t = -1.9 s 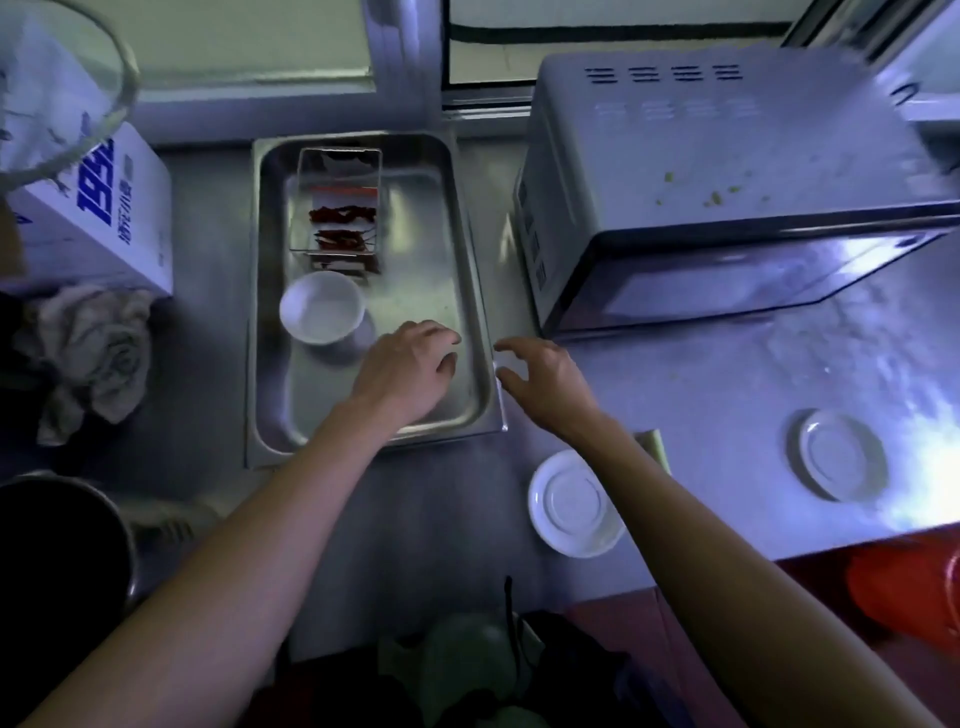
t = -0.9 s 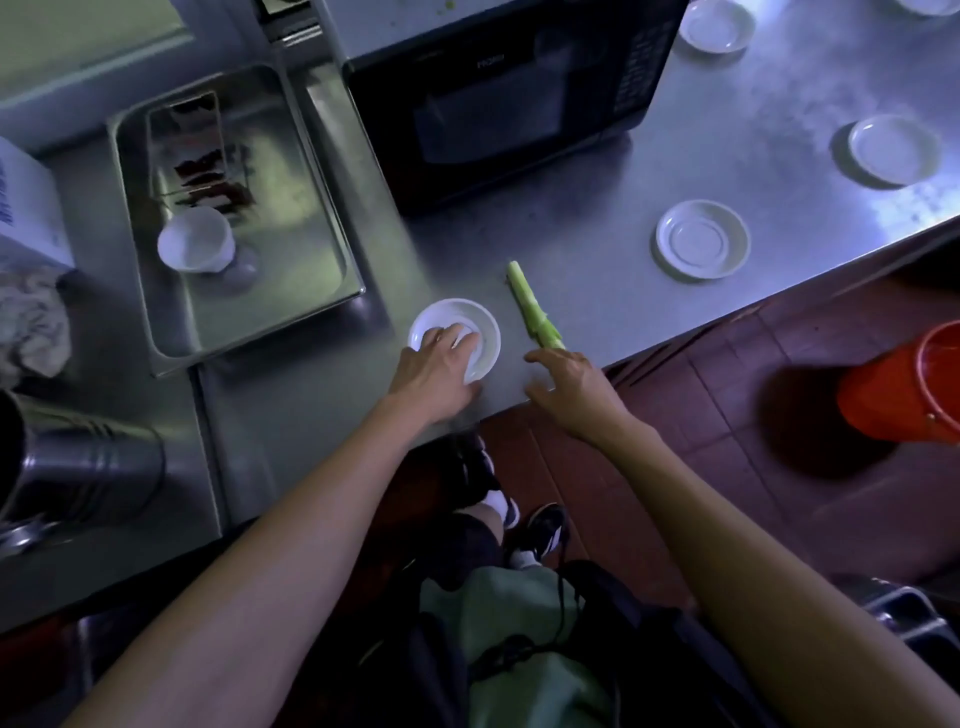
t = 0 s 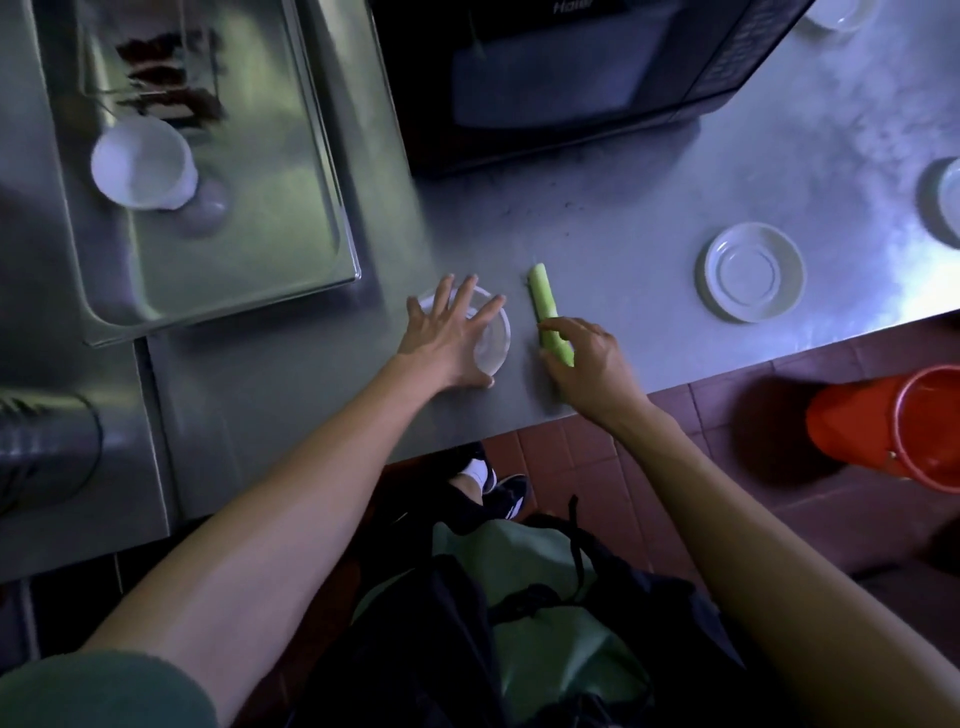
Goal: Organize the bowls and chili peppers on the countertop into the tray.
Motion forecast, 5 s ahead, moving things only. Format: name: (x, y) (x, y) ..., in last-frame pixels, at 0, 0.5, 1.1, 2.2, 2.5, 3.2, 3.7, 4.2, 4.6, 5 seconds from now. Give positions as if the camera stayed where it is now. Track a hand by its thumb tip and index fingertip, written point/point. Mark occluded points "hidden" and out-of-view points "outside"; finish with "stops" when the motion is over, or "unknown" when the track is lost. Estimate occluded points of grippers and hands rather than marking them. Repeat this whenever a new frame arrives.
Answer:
small white saucer: (462, 332) (576, 262) (666, 265) (409, 385) (266, 458) (193, 296) (205, 230) (247, 210) (245, 205) (209, 201)
small white saucer: (753, 272) (753, 272) (747, 271) (553, 304) (438, 348) (365, 239) (360, 213) (371, 201) (371, 211) (272, 171)
left hand: (491, 385)/(497, 294) (603, 323)/(614, 226) (686, 319)/(688, 235) (473, 404)/(424, 314) (355, 451)/(273, 363) (290, 317)/(214, 227) (285, 258)/(231, 182) (317, 247)/(280, 171) (317, 242)/(279, 169) (229, 245)/(204, 210)
right hand: (554, 353)/(546, 329) (668, 303)/(676, 273) (704, 304)/(740, 222) (522, 373)/(516, 263) (404, 421)/(380, 302) (333, 308)/(318, 191) (323, 272)/(321, 166) (323, 250)/(341, 153) (322, 259)/(341, 162) (231, 230)/(235, 115)

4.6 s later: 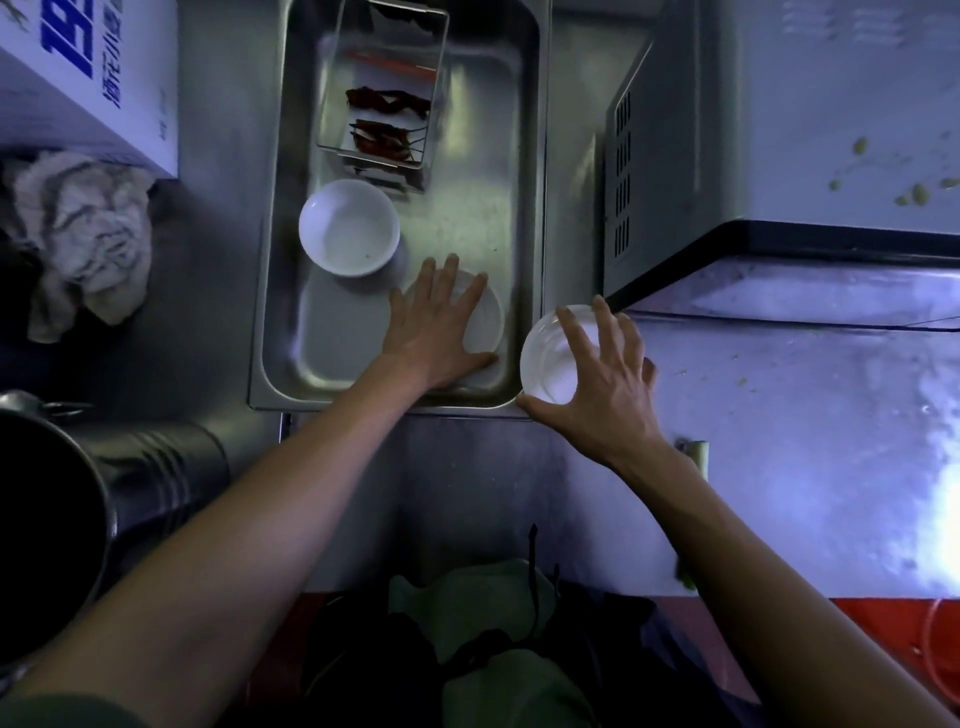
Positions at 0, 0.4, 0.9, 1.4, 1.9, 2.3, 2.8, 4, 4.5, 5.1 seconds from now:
small white saucer: (576, 362) (505, 310) (442, 312) (446, 321) stops
left hand: (494, 355)/(478, 270) (418, 345)/(399, 299) (368, 342)/(357, 310) (361, 351)/(350, 325) (429, 359)/(429, 314) (546, 399)/(555, 357) (856, 597)/(869, 549) outside outside outside
right hand: (518, 402)/(566, 309) (450, 362)/(493, 251) (399, 357)/(415, 267) (400, 359)/(421, 274) (484, 379)/(516, 323) (622, 462)/(667, 411) (922, 675)/outside outside outside outside

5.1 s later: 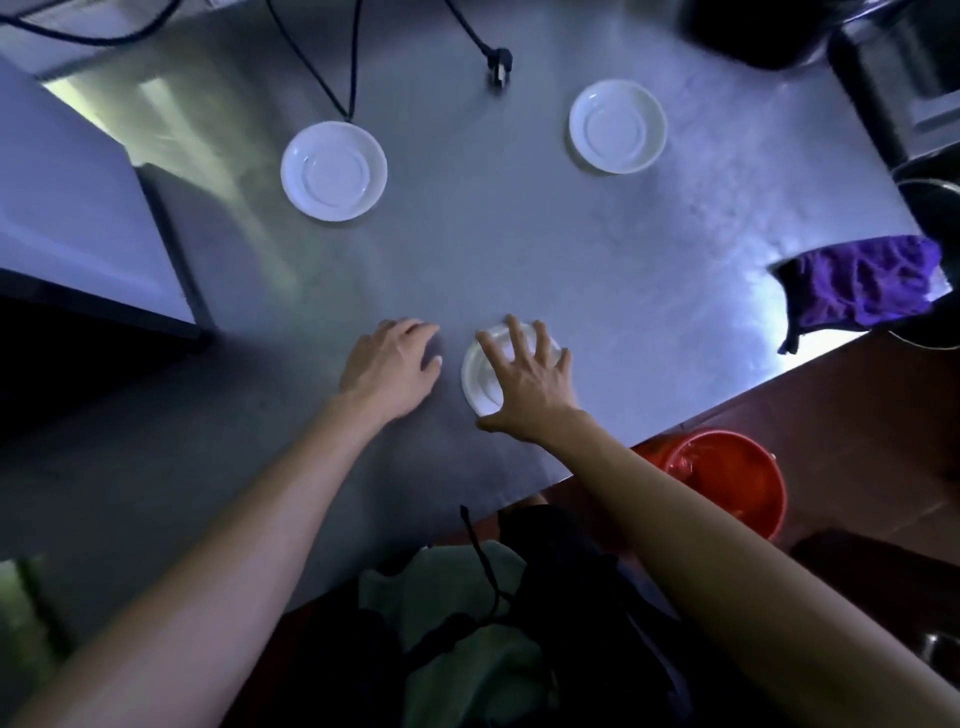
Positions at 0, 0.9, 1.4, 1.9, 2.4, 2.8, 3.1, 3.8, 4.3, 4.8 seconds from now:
small white saucer: (510, 371) (469, 213) (436, 162) (449, 169) (453, 235) (356, 374) (237, 533) outside outside outside
small white saucer: (333, 171) (333, 171) (338, 165) (338, 192) (324, 302) (251, 460) (140, 640) outside outside outside
left hand: (435, 354)/(430, 325) (383, 254)/(355, 208) (395, 181)/(347, 121) (394, 212)/(349, 145) (393, 321)/(331, 249) (322, 461)/(239, 403) (216, 632)/(102, 591) outside outside outside
right hand: (478, 427)/(485, 333) (447, 270)/(441, 173) (419, 218)/(411, 123) (431, 224)/(423, 130) (436, 302)/(416, 196) (357, 446)/(304, 339) (261, 598)/(169, 505) outside outside outside

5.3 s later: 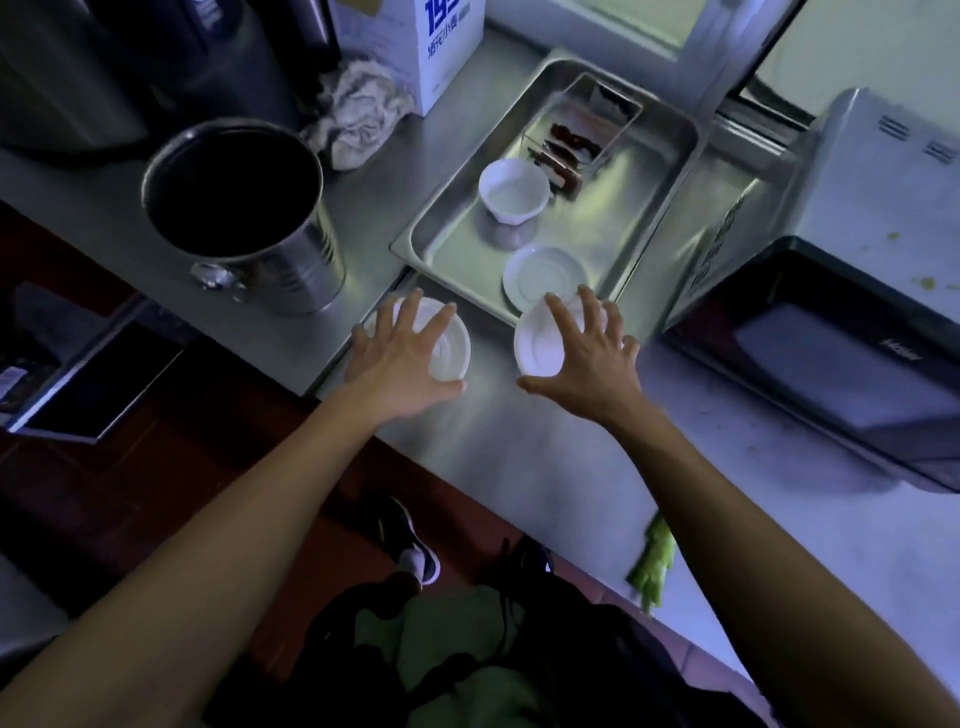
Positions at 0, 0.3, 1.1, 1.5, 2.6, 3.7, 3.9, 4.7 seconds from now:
small white saucer: (562, 342) (546, 311) (546, 275) (543, 274) hidden hidden hidden hidden
small white saucer: (417, 347) (408, 296) (460, 236) (467, 234) (554, 277) (540, 276) stops
left hand: (468, 386)/(448, 302) (451, 336)/(444, 252) (490, 276)/(493, 208) (497, 272)/(501, 215) (561, 320)/(591, 269) (588, 323)/(614, 289) (608, 355)/(630, 329) outside/(859, 725)
right hand: (519, 385)/(553, 295) (499, 341)/(548, 263) (506, 296)/(543, 239) (500, 293)/(539, 239) (608, 324)/(639, 298) (608, 366)/(654, 349) (625, 415)/(674, 403) outside

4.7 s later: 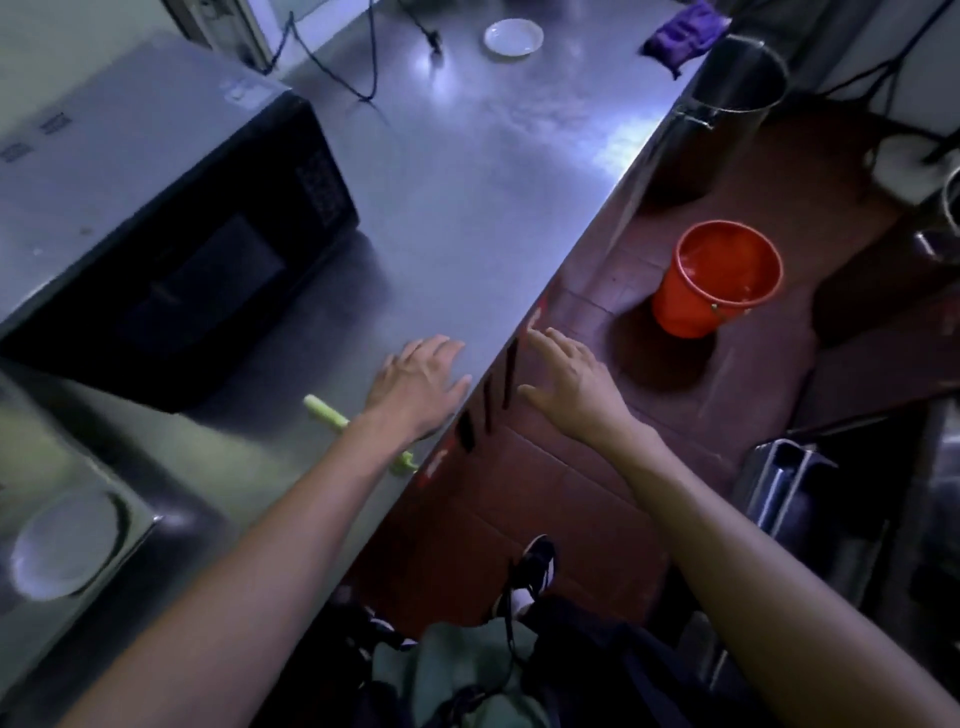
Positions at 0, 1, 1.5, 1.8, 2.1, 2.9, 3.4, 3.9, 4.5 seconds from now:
small white saucer: (513, 37) (513, 37) (513, 37) (513, 37) (513, 37) (510, 38) (509, 45) (505, 60) (509, 178)
left hand: (468, 374)/(458, 339) (616, 228)/(609, 208) (546, 150)/(534, 135) (518, 128)/(503, 117) (513, 99)/(496, 95) (506, 47)/(492, 50) (495, 48)/(481, 52) (490, 80)/(468, 83) (510, 230)/(475, 235)
right hand: (523, 394)/(533, 333) (653, 254)/(667, 210) (593, 156)/(595, 119) (559, 126)/(552, 99) (545, 92)/(534, 70) (511, 59)/(492, 25) (507, 63)/(483, 33) (506, 82)/(472, 45) (532, 214)/(466, 176)

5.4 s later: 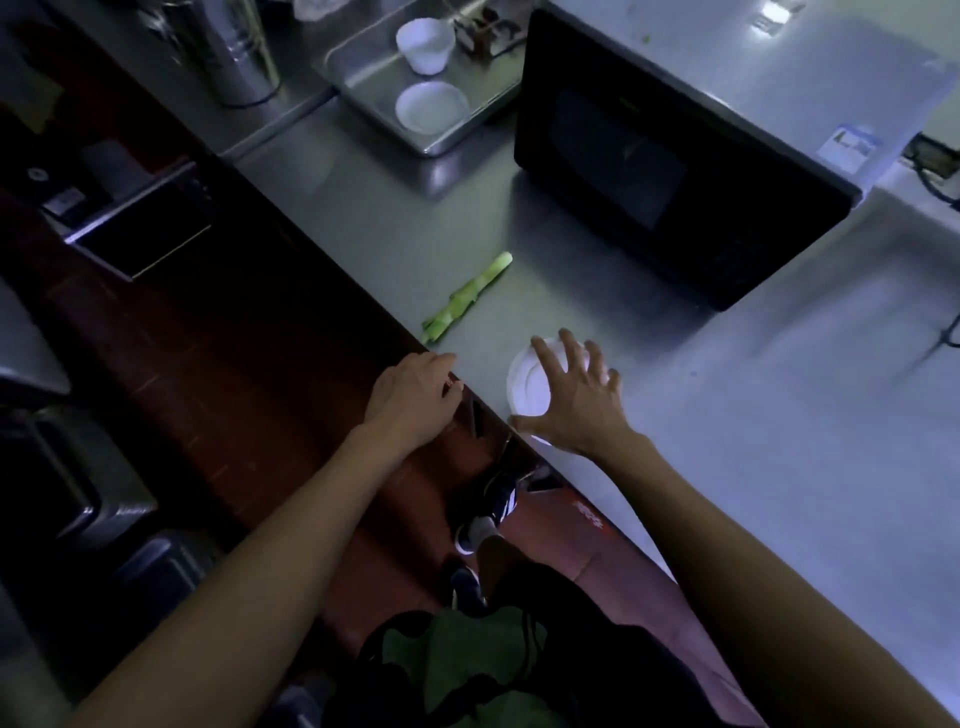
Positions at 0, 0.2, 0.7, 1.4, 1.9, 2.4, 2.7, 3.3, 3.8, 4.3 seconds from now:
small white saucer: (555, 387) (551, 356) (541, 315) (506, 279) (387, 190) (375, 127) (401, 81) (424, 92) (429, 100) (423, 83)
green vegetable stalk: (466, 297) (466, 297) (475, 297) (428, 269) (320, 191) (317, 129) (348, 75) (386, 54) (400, 69) (422, 106)
left hand: (457, 381)/(454, 357) (468, 331)/(466, 320) (471, 302)/(471, 282) (413, 267)/(418, 252) (288, 186)/(293, 168) (281, 116)/(291, 105) (321, 52)/(329, 40) (361, 27)/(376, 14) (375, 37)/(391, 26) (400, 71)/(413, 69)
right hand: (510, 423)/(540, 338) (511, 389)/(540, 313) (504, 345)/(533, 278) (466, 309)/(498, 243) (343, 221)/(378, 156) (336, 152)/(376, 92) (364, 98)/(408, 49) (388, 103)/(429, 65) (392, 106)/(434, 78) (428, 82)/(451, 62)

